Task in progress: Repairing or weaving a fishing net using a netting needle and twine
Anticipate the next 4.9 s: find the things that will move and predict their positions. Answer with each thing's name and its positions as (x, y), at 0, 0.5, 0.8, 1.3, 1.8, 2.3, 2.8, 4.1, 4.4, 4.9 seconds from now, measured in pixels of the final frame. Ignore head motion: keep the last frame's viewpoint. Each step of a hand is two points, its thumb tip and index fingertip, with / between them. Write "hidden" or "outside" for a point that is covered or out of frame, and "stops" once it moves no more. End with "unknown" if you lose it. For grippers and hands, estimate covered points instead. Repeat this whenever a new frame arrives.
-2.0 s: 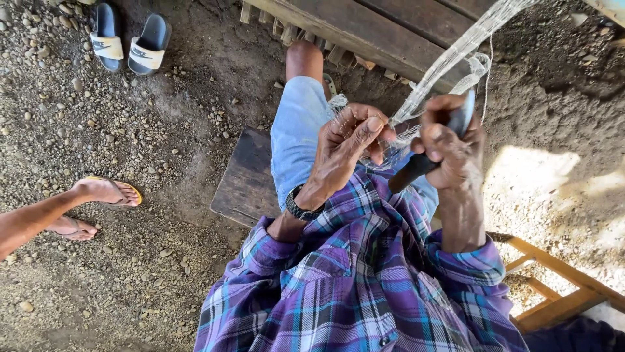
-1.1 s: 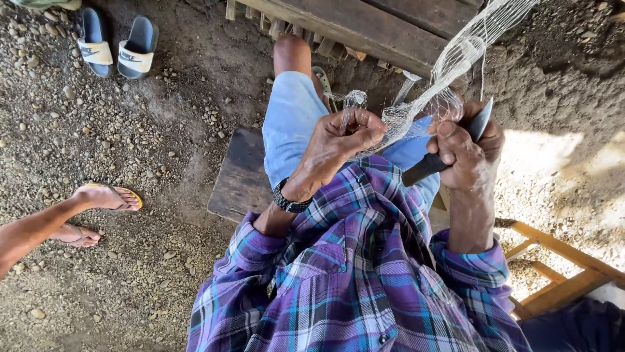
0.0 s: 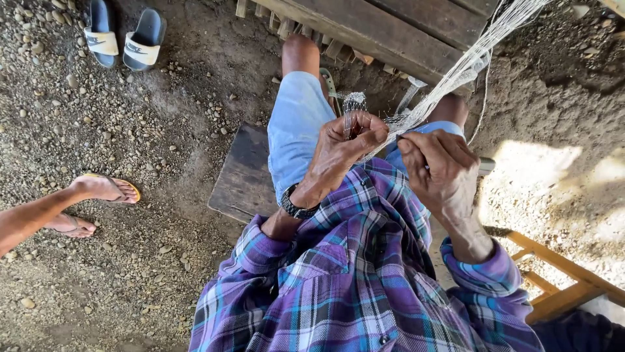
black-handled knife: (444, 162) (443, 153) (425, 150) (408, 153) (410, 158) (410, 160) (419, 162) (398, 156) (425, 168) (409, 168)
white fishing net: (415, 115) (414, 115) (415, 114) (415, 111) (414, 112) (416, 114) (412, 107) (415, 105) (416, 114) (385, 114)
left hand: (391, 134)/(388, 130) (392, 133)/(389, 129) (390, 136)/(388, 129) (392, 139)/(390, 129) (397, 145)/(403, 132) (402, 142)/(407, 130) (385, 132)/(388, 129) (372, 123)/(376, 123) (386, 129)/(387, 129) (353, 139)/(354, 136)
right hand: (403, 141)/(402, 139) (396, 133)/(398, 133) (399, 129)/(395, 136) (404, 120)/(396, 150) (403, 122)/(393, 154) (406, 125)/(394, 155) (434, 134)/(412, 159) (400, 124)/(397, 119) (427, 136)/(431, 136) (408, 136)/(403, 135)

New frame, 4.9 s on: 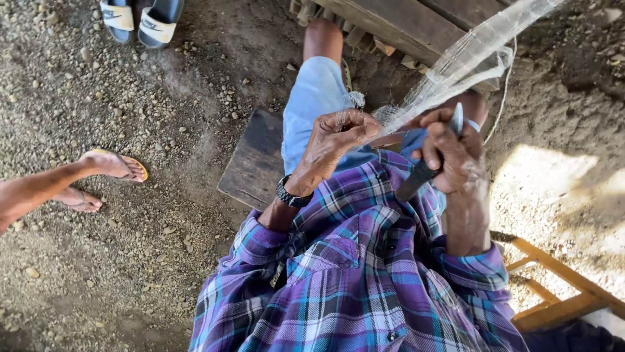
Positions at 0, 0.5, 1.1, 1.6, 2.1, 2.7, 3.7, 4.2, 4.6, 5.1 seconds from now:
black-handled knife: (432, 161) (417, 214) (426, 161) (420, 155) (393, 150) (392, 151) (398, 154) stops
white fishing net: (415, 103) (384, 105) (397, 113) (402, 109) (398, 101) (395, 102) (401, 103) stops
left hand: (379, 127)/(380, 124) (350, 124)/(352, 118) (365, 129)/(366, 122) (372, 133)/(370, 129) (369, 134)/(371, 129) (373, 137)/(377, 131) (369, 139)/(385, 114) (375, 140)/(387, 122) (377, 139)/(388, 128) (378, 138)/(387, 133)
right hand: (433, 128)/(428, 127) (436, 183)/(397, 196) (378, 141)/(386, 138) (383, 130)/(383, 138) (387, 121)/(381, 141) (381, 118)/(377, 150) (390, 117)/(382, 143) (391, 119)/(384, 145) (394, 120)/(386, 148) (395, 123)/(386, 145)

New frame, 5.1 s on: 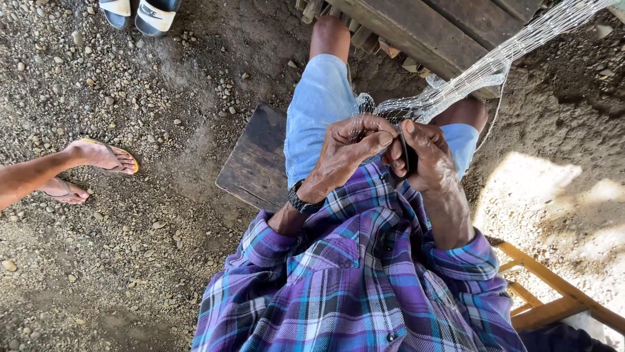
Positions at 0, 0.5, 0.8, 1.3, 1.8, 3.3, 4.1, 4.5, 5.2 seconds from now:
black-handled knife: (409, 157) (483, 184) (502, 197) (526, 170) (442, 178) (451, 128) (548, 163) (558, 302) (456, 100)
white fishing net: (418, 106) (441, 102) (446, 99) (456, 106) (414, 103) (441, 92) (328, 16) (476, 64) (466, 77)
left hand: (399, 138)/(406, 134) (410, 130)/(423, 133) (412, 117)/(424, 122) (411, 119)/(422, 124) (369, 118)/(371, 121) (421, 102)/(422, 105) (387, 30)/(388, 20) (463, 30)/(468, 38) (452, 83)/(456, 95)
right hand: (406, 125)/(395, 147) (524, 183)/(476, 179) (553, 180)/(524, 161) (596, 132)/(564, 113) (466, 144)/(453, 136) (430, 116)/(421, 102) (569, 139)/(571, 137) (569, 259)/(567, 247) (441, 94)/(442, 54)

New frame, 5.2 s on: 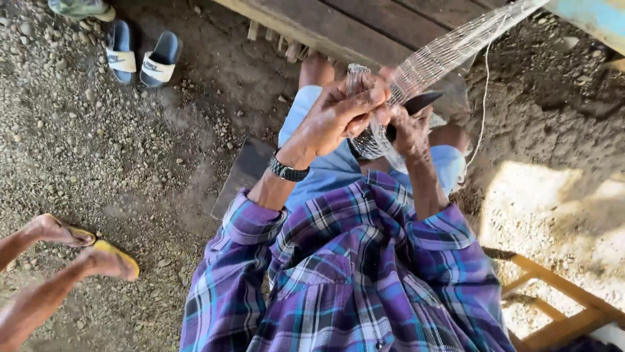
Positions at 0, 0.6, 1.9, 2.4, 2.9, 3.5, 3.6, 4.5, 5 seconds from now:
black-handled knife: (402, 111) (455, 160) (506, 172) (478, 166) (409, 229) (365, 164) (366, 159) (372, 158) (371, 158)
white fishing net: (398, 90) (439, 120) (441, 140) (422, 136) (378, 136) (383, 130) (384, 129) (374, 113) (370, 113)
left hand: (376, 95)/(383, 105) (406, 124)/(411, 97) (408, 128)/(412, 138) (387, 140)/(387, 143) (352, 127)/(359, 125) (352, 129)/(357, 126) (351, 128)/(356, 125) (353, 133)/(356, 131) (351, 136)/(354, 136)
right hand: (387, 107)/(386, 74) (429, 139)/(427, 137) (498, 150)/(504, 145) (464, 141)/(465, 141) (402, 220)/(393, 221) (364, 162)/(364, 151) (367, 154)/(370, 151) (372, 139)/(368, 153) (367, 139)/(364, 157)

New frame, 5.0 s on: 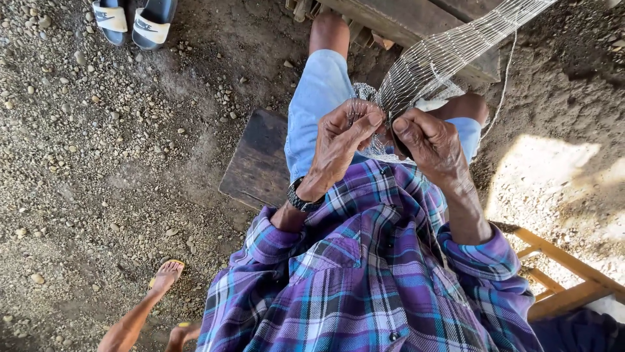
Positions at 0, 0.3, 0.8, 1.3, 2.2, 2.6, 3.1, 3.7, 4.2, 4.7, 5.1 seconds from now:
black-handled knife: (398, 139) (408, 147) (412, 150) (411, 151) (417, 151) (404, 152) (421, 136) (416, 132) (407, 151) (447, 164) (438, 155)
white fishing net: (402, 88) (407, 90) (406, 92) (407, 91) (410, 95) (384, 90) (384, 89) (409, 94) (423, 105) (447, 110) (431, 109)
left hand: (380, 115)/(382, 115) (380, 119)/(383, 118) (381, 121)/(386, 120) (383, 127)/(386, 129) (380, 125)/(386, 129) (352, 107)/(359, 108) (356, 104)/(365, 106) (380, 98)/(388, 101) (382, 90)/(390, 97) (412, 133)/(412, 127) (392, 130)/(391, 126)
right hand: (395, 117)/(390, 137) (403, 115)/(392, 148) (402, 114)/(394, 148) (401, 118)/(392, 151) (422, 124)/(409, 163) (402, 134)/(407, 152) (426, 103)/(419, 98) (419, 104)/(416, 93) (401, 126)/(399, 113) (460, 131)/(465, 117) (443, 128)/(441, 130)

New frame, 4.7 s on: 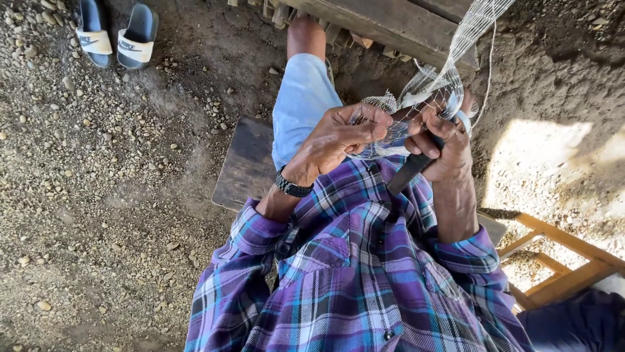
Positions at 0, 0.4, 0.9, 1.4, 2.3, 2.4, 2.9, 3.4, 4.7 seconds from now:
black-handled knife: (422, 156) (416, 148) (401, 202) (420, 160) (413, 148) (413, 149) (391, 144) (385, 147) (391, 146)
white fishing net: (415, 103) (403, 103) (353, 92) (367, 94) (367, 93) (367, 94) (372, 97) stops
left hand: (384, 129)/(384, 123) (364, 128)/(364, 123) (339, 123)/(338, 118) (354, 124)/(357, 124) (353, 128)/(357, 124) (352, 128)/(356, 125) (358, 135)/(359, 129) (359, 135)/(363, 128) (368, 129)/(369, 120)
right hand: (431, 123)/(434, 108) (418, 121)/(417, 123) (409, 174)/(379, 179) (377, 143)/(379, 135) (369, 130)/(376, 134) (368, 129)/(374, 133) (376, 122)/(380, 142) (376, 120)/(372, 147) (381, 116)/(375, 137)

